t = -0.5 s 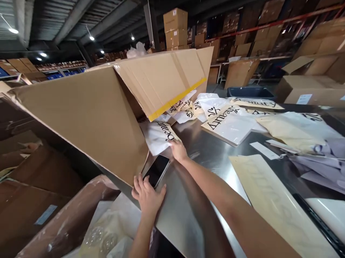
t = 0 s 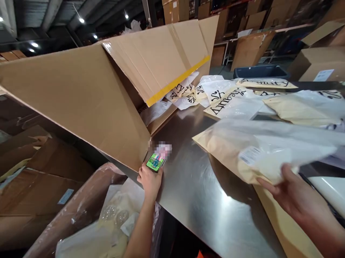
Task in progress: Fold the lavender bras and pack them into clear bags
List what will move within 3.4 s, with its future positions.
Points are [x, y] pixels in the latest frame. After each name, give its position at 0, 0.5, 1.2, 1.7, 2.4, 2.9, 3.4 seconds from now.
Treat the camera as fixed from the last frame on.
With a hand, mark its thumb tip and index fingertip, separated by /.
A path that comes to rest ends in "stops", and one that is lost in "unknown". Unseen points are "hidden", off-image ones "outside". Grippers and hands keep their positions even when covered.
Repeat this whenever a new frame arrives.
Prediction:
white and cream Sbeauty bag: [201, 140] [268, 168] [267, 170] [270, 172] [218, 175] [215, 176] [210, 176]
pale yellow paper sheet: [286, 226] [286, 226] [286, 226] [286, 226] [295, 186] [296, 192] [286, 184]
left hand: [159, 167]/[147, 161] [157, 168]/[150, 162] [159, 168]/[155, 163] [165, 181]/[157, 174] [213, 226]/[204, 201] [177, 215]/[187, 205] unknown

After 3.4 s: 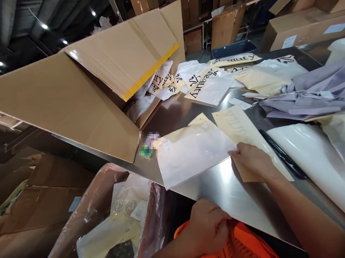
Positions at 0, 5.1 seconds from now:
white and cream Sbeauty bag: [194, 150] [206, 158]

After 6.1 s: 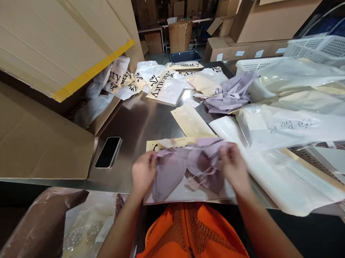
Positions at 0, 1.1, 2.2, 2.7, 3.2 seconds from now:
lavender bra: [189, 168] [186, 165] [186, 157] [189, 172] [186, 164]
left hand: [153, 155]/[154, 154] [125, 158]/[126, 153] unknown
right hand: [218, 145]/[218, 146] [263, 140]/[274, 132] [299, 133]/[343, 100] outside [227, 140]/[233, 113]

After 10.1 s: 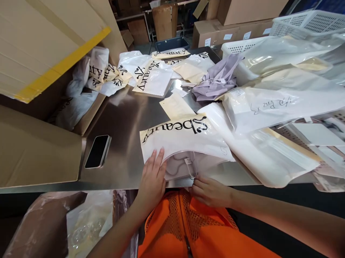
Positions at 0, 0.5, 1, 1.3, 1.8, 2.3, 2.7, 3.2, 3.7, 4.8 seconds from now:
white and cream Sbeauty bag: [184, 145] [185, 144] [184, 144] [183, 144] [177, 146] [167, 124] [169, 124] [176, 131] [174, 129] [176, 145]
lavender bra: [183, 165] [183, 165] [183, 165] [182, 167] [173, 165] hidden hidden hidden hidden hidden
left hand: [159, 174]/[168, 160] [158, 173]/[166, 162] [158, 174]/[166, 161] [157, 175]/[165, 163] [134, 174]/[143, 173] [102, 103]/[101, 96] [133, 101]/[126, 88] [198, 100]/[197, 104] [204, 103]/[198, 106] unknown
right hand: [194, 193]/[189, 193] [194, 206]/[201, 209] [183, 204]/[179, 205] [195, 166]/[190, 164] [208, 159]/[209, 155] [229, 92]/[228, 90] [204, 98]/[211, 93] [213, 100]/[216, 98] [204, 100]/[200, 100] [187, 116]/[192, 119]

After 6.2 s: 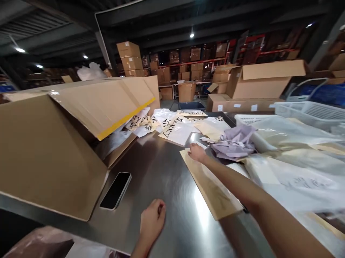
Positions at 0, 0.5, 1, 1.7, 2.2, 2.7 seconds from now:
white and cream Sbeauty bag: [176, 130] [171, 126] [164, 164] [175, 191] [193, 202] [212, 199]
left hand: [161, 205]/[165, 208] [158, 204]/[162, 206] [171, 199]/[155, 186] [217, 230]/[210, 246] [163, 214]/[160, 230] [201, 247]/[196, 243]
right hand: [186, 151]/[188, 147] [172, 128]/[174, 128] [182, 116]/[186, 127] [218, 227]/[220, 238] [243, 227]/[245, 231] unknown

